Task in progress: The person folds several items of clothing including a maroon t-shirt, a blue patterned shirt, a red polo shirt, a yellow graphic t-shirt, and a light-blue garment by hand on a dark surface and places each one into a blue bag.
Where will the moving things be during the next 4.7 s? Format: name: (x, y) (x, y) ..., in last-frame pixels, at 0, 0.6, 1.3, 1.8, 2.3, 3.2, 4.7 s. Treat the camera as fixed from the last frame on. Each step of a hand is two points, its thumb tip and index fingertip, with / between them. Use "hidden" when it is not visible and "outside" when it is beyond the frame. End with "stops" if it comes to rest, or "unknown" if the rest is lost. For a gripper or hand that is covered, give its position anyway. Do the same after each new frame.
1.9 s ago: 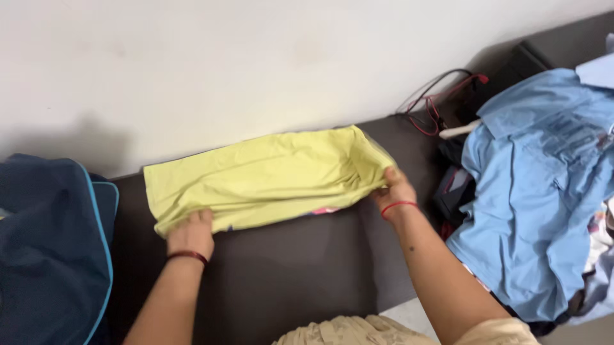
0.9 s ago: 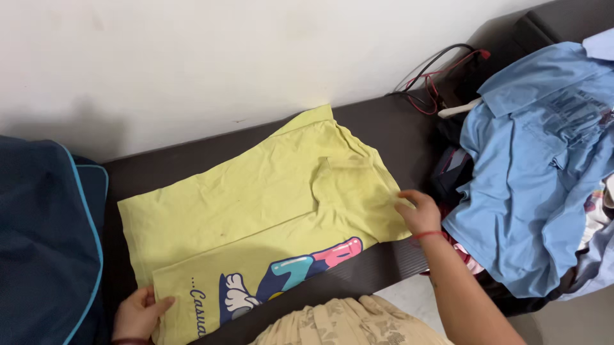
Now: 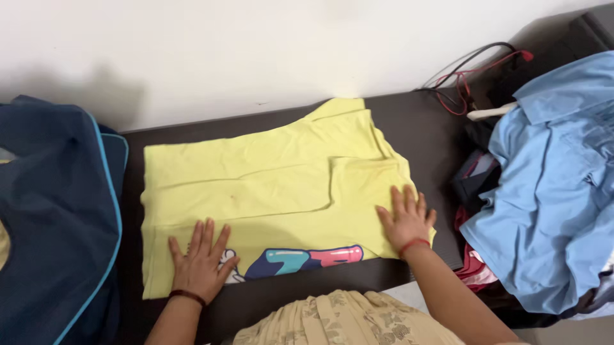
yellow graphic t-shirt: (283, 201) (278, 204) (276, 210) (276, 210) (275, 206) (277, 231) (335, 208)
left hand: (236, 259)/(225, 228) (192, 252)/(189, 241) (234, 272)/(216, 240) (213, 236)/(188, 216) (181, 171)/(184, 150) (166, 238)/(165, 229) (303, 212)/(293, 197)
right hand: (378, 210)/(394, 188) (384, 181)/(384, 163) (360, 231)/(368, 203) (382, 182)/(388, 172) (353, 121)/(363, 111) (388, 218)/(383, 202) (373, 254)/(359, 248)

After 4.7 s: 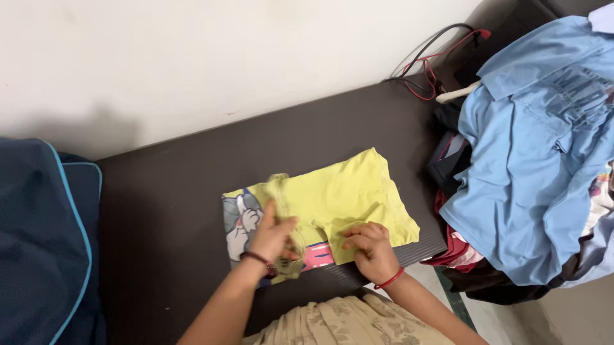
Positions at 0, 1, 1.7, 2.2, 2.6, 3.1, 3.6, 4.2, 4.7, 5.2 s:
yellow graphic t-shirt: (321, 211) (298, 234) (293, 236) (275, 242) (119, 252) outside outside outside outside outside
left hand: (289, 219)/(279, 204) (311, 229)/(297, 189) (291, 240)/(270, 210) (236, 265)/(216, 226) outside outside outside outside (137, 265)/(119, 242) (338, 206)/(332, 201)
right hand: (363, 252)/(349, 248) (365, 248)/(354, 244) (302, 246)/(306, 211) (271, 250)/(267, 227) (49, 308)/(11, 278) outside outside outside (128, 298)/(96, 284) (328, 229)/(325, 216)

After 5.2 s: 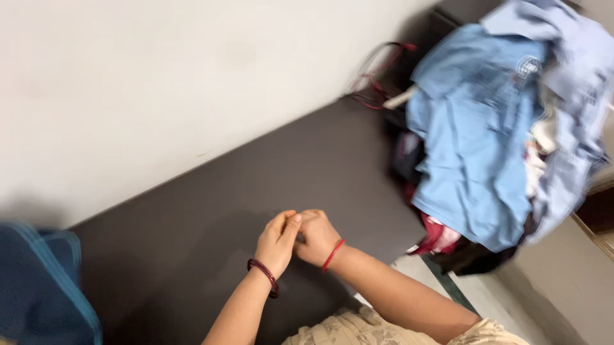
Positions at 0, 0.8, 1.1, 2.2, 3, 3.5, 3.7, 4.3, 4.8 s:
light-blue t-shirt: (475, 134) (468, 128) (398, 173) (234, 287) (250, 236) (228, 210) (176, 126) (253, 200) (253, 206)
left hand: (296, 216)/(292, 214) (356, 227)/(337, 200) (293, 227)/(290, 219) (67, 325)/(92, 291) (199, 335)/(173, 336) (124, 256)/(135, 250) outside (170, 299)/(137, 304) (155, 331)/(157, 333)
right hand: (292, 239)/(286, 228) (358, 180)/(363, 180) (316, 220)/(315, 216) (376, 173)/(356, 178) (354, 228)/(349, 229) (335, 163)/(329, 165) (329, 64)/(328, 32) (359, 211)/(367, 202) (386, 204)/(373, 201)

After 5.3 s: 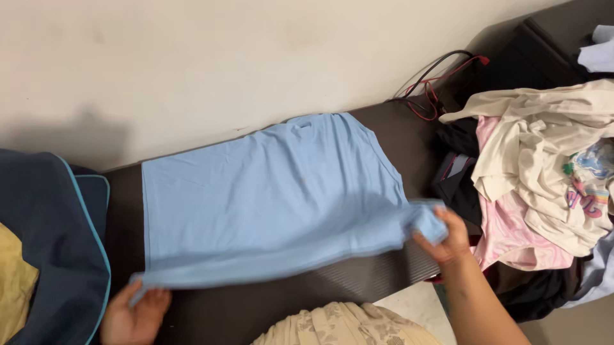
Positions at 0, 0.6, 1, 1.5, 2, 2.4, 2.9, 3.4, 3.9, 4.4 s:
light-blue t-shirt: (283, 201) (278, 195) (276, 229) (278, 223) (277, 213) (281, 242) (284, 246) (307, 233) (323, 224) (356, 219)
left hand: (143, 276)/(156, 272) (158, 270)/(133, 265) (184, 307)/(167, 288) (204, 256)/(182, 238) (158, 205)/(158, 202) (143, 271)/(145, 270) (158, 279)/(150, 278) (236, 234)/(222, 225) (259, 249)/(235, 232) (309, 247)/(298, 210)
right hand: (439, 205)/(421, 200) (401, 201)/(411, 194) (401, 227)/(409, 210) (346, 158)/(348, 148) (345, 118)/(344, 117) (396, 189)/(394, 185) (416, 218)/(418, 211) (338, 233)/(335, 227) (325, 240)/(328, 226) (345, 211)/(338, 207)

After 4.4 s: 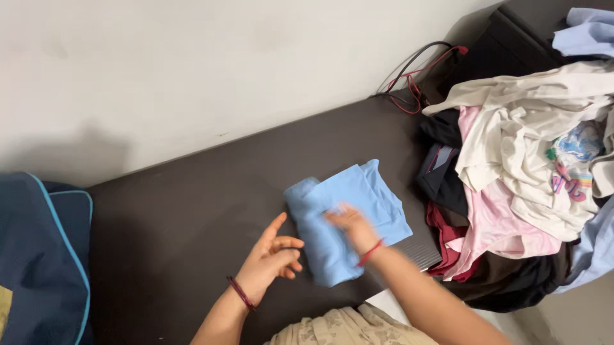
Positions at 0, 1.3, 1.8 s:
light-blue t-shirt: (345, 220) (182, 283) outside
left hand: (294, 254)/(283, 216) (130, 318)/(114, 310) outside
right hand: (332, 214)/(325, 210) (198, 287)/(180, 266) outside

